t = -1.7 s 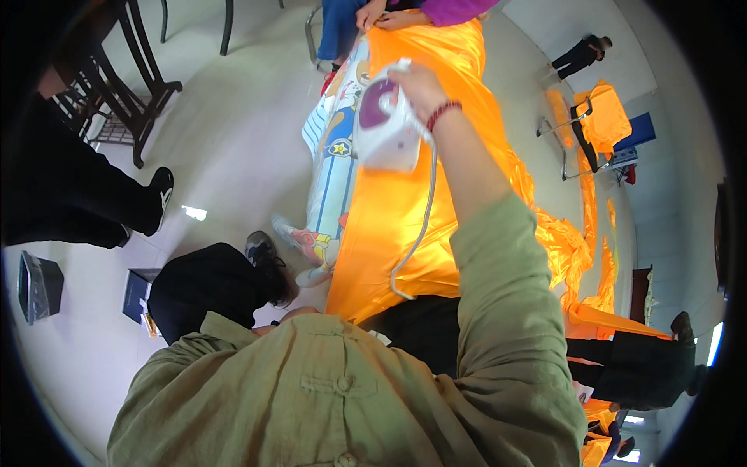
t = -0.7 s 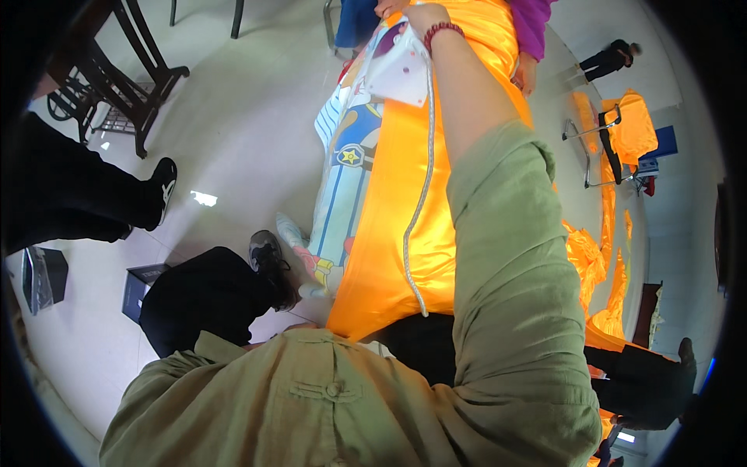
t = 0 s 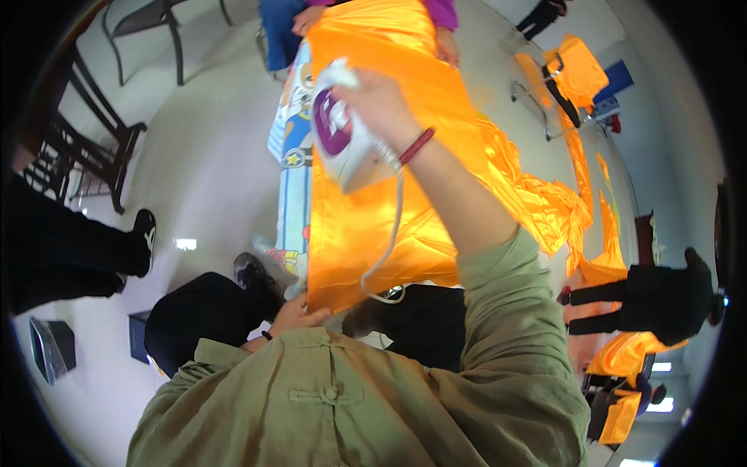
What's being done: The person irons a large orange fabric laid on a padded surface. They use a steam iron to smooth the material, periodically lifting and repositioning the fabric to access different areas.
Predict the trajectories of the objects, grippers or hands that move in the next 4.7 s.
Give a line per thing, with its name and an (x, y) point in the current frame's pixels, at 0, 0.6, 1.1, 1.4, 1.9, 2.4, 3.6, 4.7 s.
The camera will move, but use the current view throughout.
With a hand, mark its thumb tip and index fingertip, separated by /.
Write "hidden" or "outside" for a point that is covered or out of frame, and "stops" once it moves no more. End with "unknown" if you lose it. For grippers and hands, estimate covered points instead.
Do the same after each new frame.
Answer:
white and purple steam iron: (344, 128) (361, 161) (499, 191) (474, 196) (374, 272) (467, 188) (426, 151) (397, 122)
large orange satin fabric: (391, 204) (424, 148) (388, 168) (379, 166) (405, 162) (376, 170) (363, 191) (364, 190)
left hand: (324, 310)/(325, 303) (299, 276)/(290, 284) (302, 276)/(293, 283) (305, 284)/(301, 284) (299, 288)/(300, 289) (297, 289)/(295, 289) (293, 284)/(291, 287) (291, 288)/(288, 292)
right hand: (334, 90)/(336, 89) (369, 119)/(369, 102) (518, 162)/(520, 156) (486, 169)/(486, 152) (380, 260)/(400, 215) (491, 154)/(490, 150) (437, 138)/(423, 112) (411, 106)/(408, 104)

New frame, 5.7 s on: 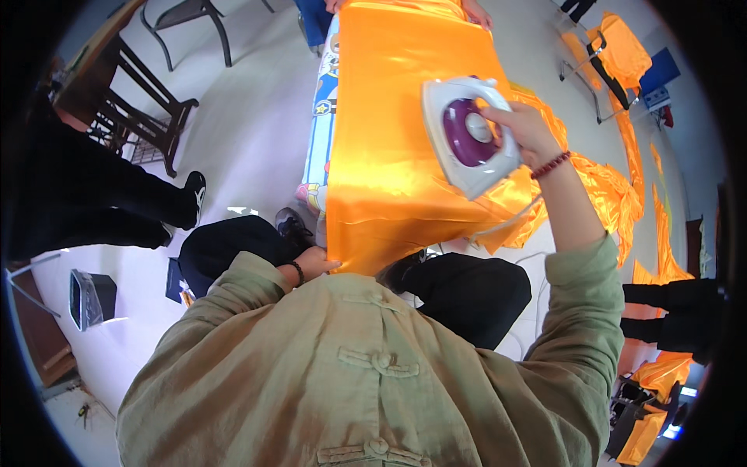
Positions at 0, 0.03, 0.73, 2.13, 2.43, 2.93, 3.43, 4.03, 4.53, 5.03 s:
white and purple steam iron: (470, 133) (458, 129) (362, 117) (341, 191) (339, 249) (459, 254) (561, 256) (569, 269) (567, 277) (546, 227)
large orange satin fabric: (397, 123) (392, 122) (413, 181) (431, 128) (430, 134) (424, 129) (455, 113) (465, 106) (447, 69) (425, 82)
left hand: (340, 265)/(338, 264) (340, 266)/(338, 265) (340, 282)/(338, 282) (334, 278)/(334, 278) (340, 262)/(343, 262) (317, 221)/(324, 219) (321, 135)/(338, 134) (350, 32)/(370, 39) (307, 94)/(307, 96) (310, 149)/(312, 150)
right hand: (492, 114)/(496, 119) (474, 105)/(479, 111) (350, 78)/(351, 82) (332, 174)/(337, 133) (345, 262)/(354, 211) (471, 268)/(496, 233) (579, 277)/(595, 268) (589, 293)/(602, 285) (589, 296)/(601, 288) (575, 237)/(588, 217)

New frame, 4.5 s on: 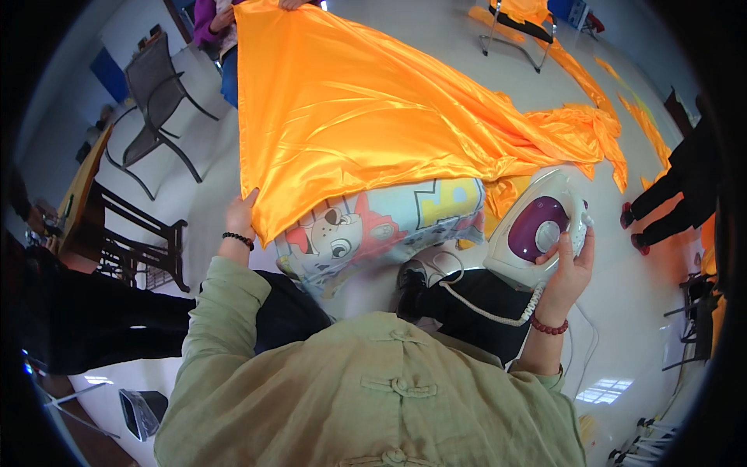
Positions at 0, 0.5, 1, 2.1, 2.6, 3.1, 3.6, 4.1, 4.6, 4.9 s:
white and purple steam iron: (538, 229) (481, 196) (301, 206) (473, 177) (318, 205) (429, 179) (399, 192) (321, 235) (488, 164) (487, 168)
large orange satin fabric: (356, 111) (343, 132) (347, 122) (352, 148) (328, 132) (343, 160) (341, 157) (375, 134) (356, 139) (347, 145)
left hand: (257, 187)/(259, 188) (278, 230)/(282, 230) (285, 253)/(286, 255) (278, 263)/(280, 259) (277, 265)/(277, 268) (274, 268)/(276, 269) (274, 275)/(273, 275) (261, 274)/(259, 278) (267, 279)/(267, 281) (271, 245)/(281, 245)
right hand: (568, 233)/(581, 218) (508, 188)/(519, 162) (288, 190)/(290, 169) (473, 152)/(480, 132) (326, 198)/(317, 184) (449, 163)/(440, 158) (409, 179)/(401, 169) (312, 218)/(313, 213) (490, 148)/(493, 137) (488, 152)/(491, 146)

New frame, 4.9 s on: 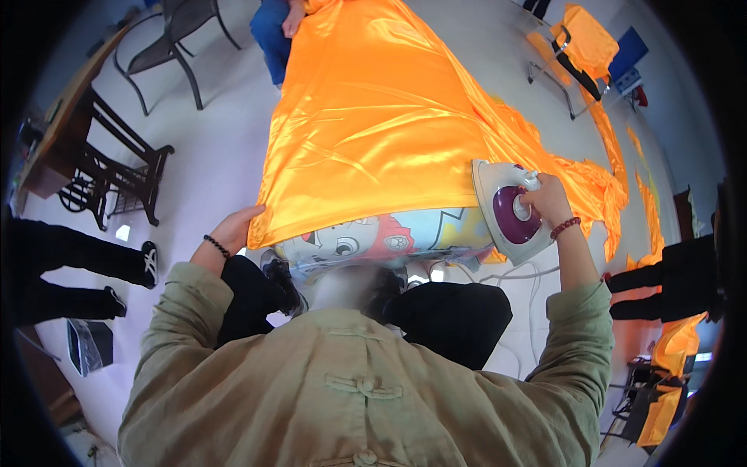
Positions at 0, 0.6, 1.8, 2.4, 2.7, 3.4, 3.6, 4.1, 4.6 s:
white and purple steam iron: (514, 210) (315, 187) (482, 167) (556, 263) (569, 284) (551, 241) (478, 197) (315, 121) (418, 121)
large orange satin fabric: (379, 128) (376, 99) (372, 115) (380, 103) (379, 111) (376, 133) (364, 120) (363, 165) (345, 137)
left hand: (262, 211)/(272, 212) (262, 225)/(265, 232) (318, 253)/(325, 225) (433, 203)/(439, 194) (467, 218)/(467, 214) (289, 192)/(263, 188) (279, 181)/(273, 190) (293, 199)/(286, 207) (287, 213)/(283, 217)
right hand: (521, 196)/(525, 190) (294, 156)/(304, 143) (501, 152)/(498, 131) (577, 261)/(582, 242) (588, 289)/(598, 270) (574, 244)/(582, 220) (507, 186)/(505, 158) (320, 97)/(312, 89) (422, 103)/(420, 92)

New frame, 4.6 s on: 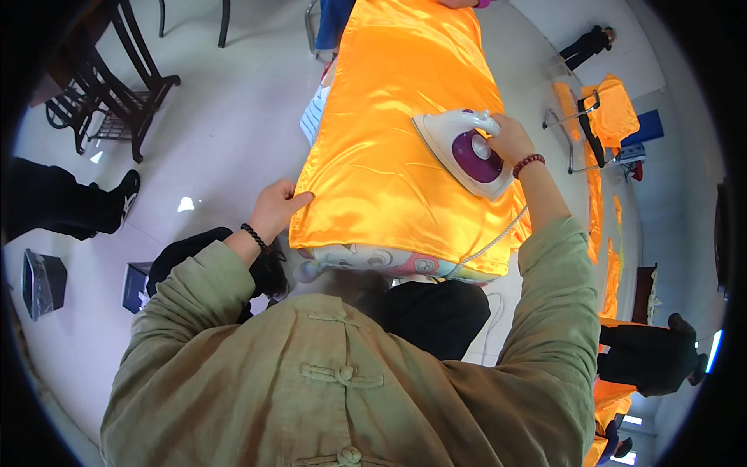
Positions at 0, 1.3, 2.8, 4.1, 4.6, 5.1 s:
white and purple steam iron: (469, 152) (377, 170) (507, 191) (501, 156) (494, 177) (470, 192)
large orange satin fabric: (397, 140) (404, 96) (474, 166) (464, 169) (470, 147) (458, 144)
left hand: (311, 199)/(302, 200) (306, 241)/(305, 234) (278, 239)/(279, 232) (278, 213)/(284, 207) (288, 229)/(296, 217) (298, 229)/(305, 240)
right hand: (480, 137)/(480, 125) (394, 150)/(391, 139) (519, 184)/(522, 174) (517, 145)/(516, 137) (506, 169)/(508, 158) (484, 180)/(490, 172)

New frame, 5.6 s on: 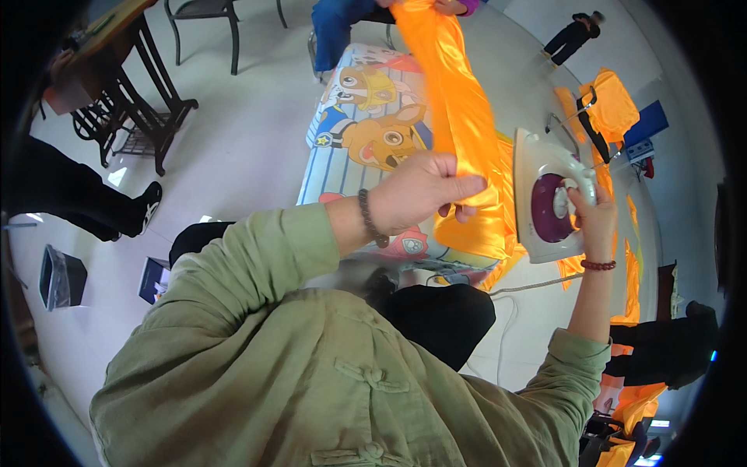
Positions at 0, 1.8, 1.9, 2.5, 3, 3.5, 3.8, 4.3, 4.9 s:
white and purple steam iron: (553, 201) (391, 113) (393, 115) (360, 203) (338, 265) (371, 236) (378, 240) (439, 264) (378, 221)
large orange satin fabric: (467, 134) (396, 171) (397, 172) (424, 147) (424, 147) (424, 147) (436, 163) (422, 164) (427, 151)
left hand: (464, 190)/(460, 204) (354, 230)/(359, 241) (352, 231)/(358, 241) (316, 244)/(322, 253) (268, 219)/(276, 227) (298, 213)/(295, 195) (329, 219)/(333, 204) (340, 219)/(344, 205) (307, 196)/(305, 194)
right hand: (570, 188)/(574, 187) (388, 82)/(401, 69) (388, 81)/(405, 67) (359, 178)/(365, 154) (351, 269)/(351, 233) (376, 234)/(385, 203) (383, 240)/(396, 210) (451, 253)/(469, 230) (387, 209)/(387, 180)

